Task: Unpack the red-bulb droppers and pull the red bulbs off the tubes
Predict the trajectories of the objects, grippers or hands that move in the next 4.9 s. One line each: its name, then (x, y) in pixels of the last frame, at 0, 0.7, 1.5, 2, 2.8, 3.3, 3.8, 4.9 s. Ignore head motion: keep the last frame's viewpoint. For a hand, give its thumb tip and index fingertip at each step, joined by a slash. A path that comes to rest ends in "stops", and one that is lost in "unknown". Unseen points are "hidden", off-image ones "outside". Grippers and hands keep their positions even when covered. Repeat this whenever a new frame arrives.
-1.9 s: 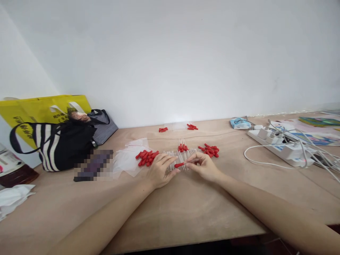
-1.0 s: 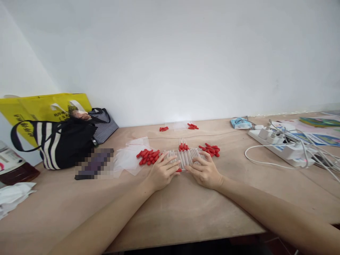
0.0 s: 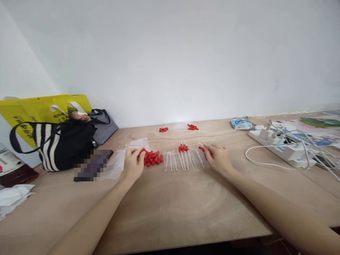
clear dropper tube: (201, 145) (194, 160) hidden hidden hidden hidden hidden hidden
red rubber bulb: (185, 147) (185, 147) (187, 147) (187, 146) (174, 161) (178, 167) (179, 172) (167, 168)
clear dropper tube: (184, 142) (184, 142) (183, 141) (185, 141) (183, 158) (185, 166) (186, 170) (206, 160)
left hand: (142, 153)/(144, 149) (134, 155)/(135, 154) (169, 173)/(173, 173) (169, 172)/(173, 172) (174, 163)/(176, 160) (178, 168)/(182, 164) (178, 172)/(180, 172) (167, 168)/(170, 166)
right hand: (206, 150)/(202, 147) (195, 160)/(194, 159) (186, 146)/(187, 146) (187, 142)/(189, 144) (191, 160)/(193, 148) (187, 168)/(182, 163) (188, 172)/(185, 170) (209, 163)/(204, 158)

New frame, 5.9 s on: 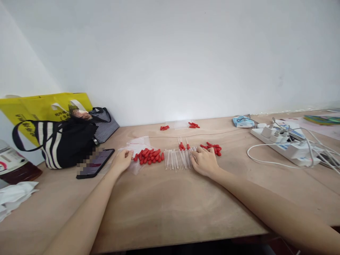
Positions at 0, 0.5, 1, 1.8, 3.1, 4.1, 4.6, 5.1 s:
red rubber bulb: (188, 147) (188, 147) (185, 151) (177, 163) (171, 168) (137, 155) hidden hidden
clear dropper tube: (186, 141) (186, 141) (187, 146) (188, 161) (200, 161) (187, 158) hidden hidden
left hand: (133, 151)/(133, 156) (136, 149)/(133, 154) (166, 164)/(166, 163) (178, 164)/(178, 163) (171, 165)/(173, 164) (137, 148)/(137, 150) (137, 148)/(136, 148) (159, 156)/(160, 154)
right hand: (193, 156)/(192, 156) (191, 143)/(191, 142) unknown

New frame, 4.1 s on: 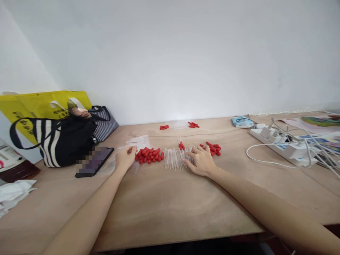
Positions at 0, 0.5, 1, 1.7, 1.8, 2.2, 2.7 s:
red-bulb dropper: (182, 144) (182, 144) (184, 149) (187, 161) (186, 162) (185, 163) (185, 165)
left hand: (136, 147)/(137, 149) (136, 147)/(136, 147) (158, 155)/(159, 153) (183, 166)/(185, 161) (182, 164)/(183, 162) (180, 164)/(182, 162) (181, 165)/(182, 166)
right hand: (185, 159)/(186, 156) (187, 143)/(189, 143) unknown

